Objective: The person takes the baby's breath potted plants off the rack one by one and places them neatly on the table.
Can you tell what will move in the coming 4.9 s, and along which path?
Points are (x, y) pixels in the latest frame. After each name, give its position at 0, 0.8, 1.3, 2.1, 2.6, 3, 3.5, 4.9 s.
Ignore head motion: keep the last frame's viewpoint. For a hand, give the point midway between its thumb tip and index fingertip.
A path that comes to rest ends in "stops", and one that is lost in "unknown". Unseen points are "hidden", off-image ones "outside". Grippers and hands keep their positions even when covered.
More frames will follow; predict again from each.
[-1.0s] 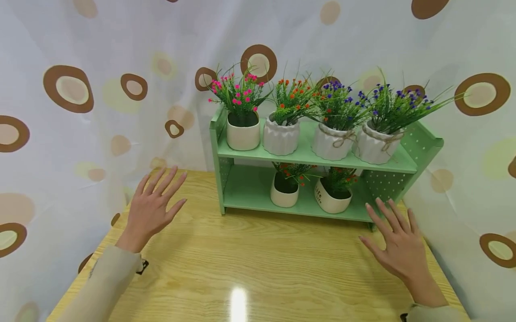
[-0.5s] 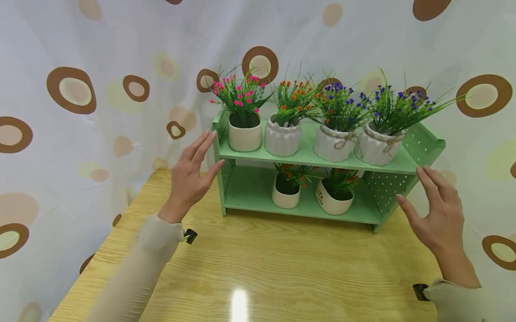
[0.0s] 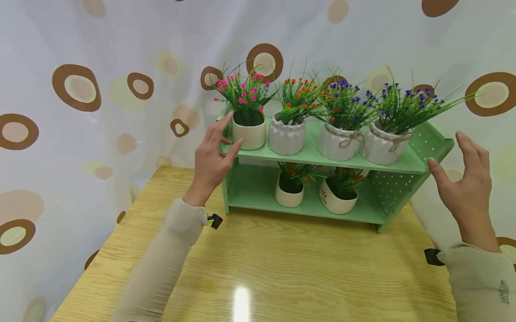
cream pot with pink flowers: (248, 123) (249, 123) (250, 124) (249, 130) (249, 130) (248, 131) (247, 134) (235, 177)
left hand: (244, 130) (252, 129) (257, 134) (260, 146) (256, 147) (254, 148) (252, 151) (238, 197)

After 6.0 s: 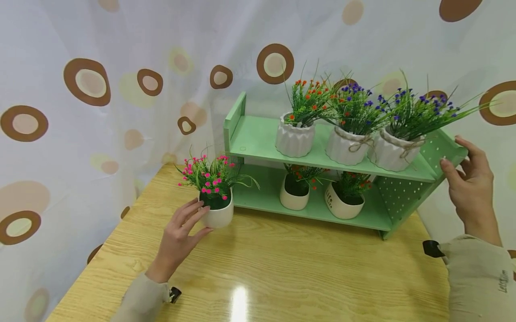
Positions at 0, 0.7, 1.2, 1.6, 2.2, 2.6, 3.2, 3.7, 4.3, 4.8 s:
cream pot with pink flowers: (215, 199) (199, 188) (201, 185) (206, 187) (210, 188) stops
left hand: (219, 216) (203, 203) (206, 199) (209, 200) (213, 201) (213, 202) (215, 201) (215, 200) (213, 201) (239, 185)

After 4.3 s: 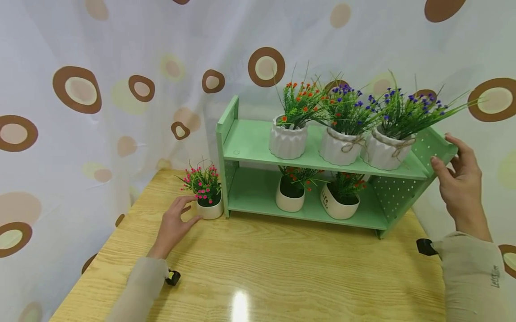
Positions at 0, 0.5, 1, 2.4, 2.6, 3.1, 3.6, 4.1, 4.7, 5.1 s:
white ribbed pot with orange flowers: (290, 128) (290, 128) (290, 128) (291, 129) (291, 129) (292, 129) (289, 129) (284, 133) (268, 150) (242, 158)
left hand: (208, 206) (234, 189) (267, 148) (290, 132) (290, 132) (291, 133) (289, 136) (284, 140) (267, 157) (242, 164)

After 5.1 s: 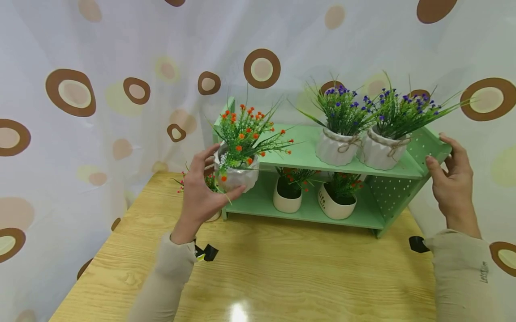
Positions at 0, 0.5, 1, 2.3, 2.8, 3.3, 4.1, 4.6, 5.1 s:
white ribbed pot with orange flowers: (239, 159) (195, 154) (163, 158) (155, 186) (164, 192) (169, 194) stops
left hand: (239, 166) (199, 162) (170, 167) (165, 192) (172, 197) (176, 198) stops

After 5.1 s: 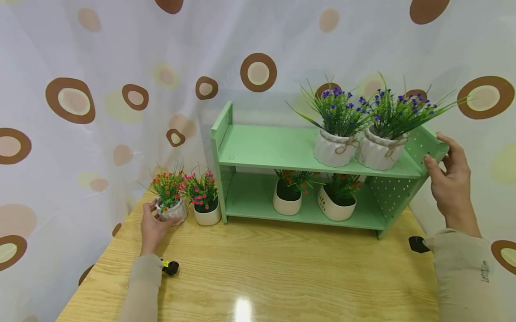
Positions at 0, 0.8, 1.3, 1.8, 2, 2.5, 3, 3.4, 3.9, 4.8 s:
left hand: (177, 206) (184, 176) (243, 159) (298, 141) (313, 138) (331, 137) (333, 139) (332, 141) (333, 143) (329, 142)

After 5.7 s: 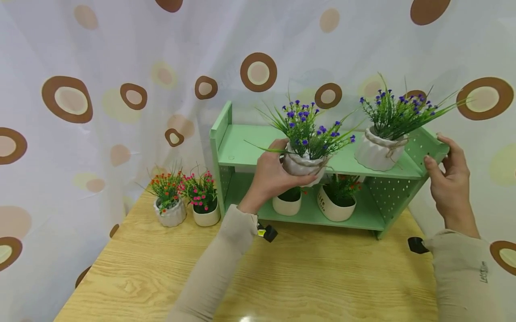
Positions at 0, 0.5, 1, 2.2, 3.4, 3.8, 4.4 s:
white twine-tied pot with purple flowers: (306, 154) (292, 168) (272, 186) (214, 220) (193, 229) (193, 234) hidden
left hand: (308, 158) (299, 176) (282, 191) (226, 214) (207, 222) (194, 214) unknown

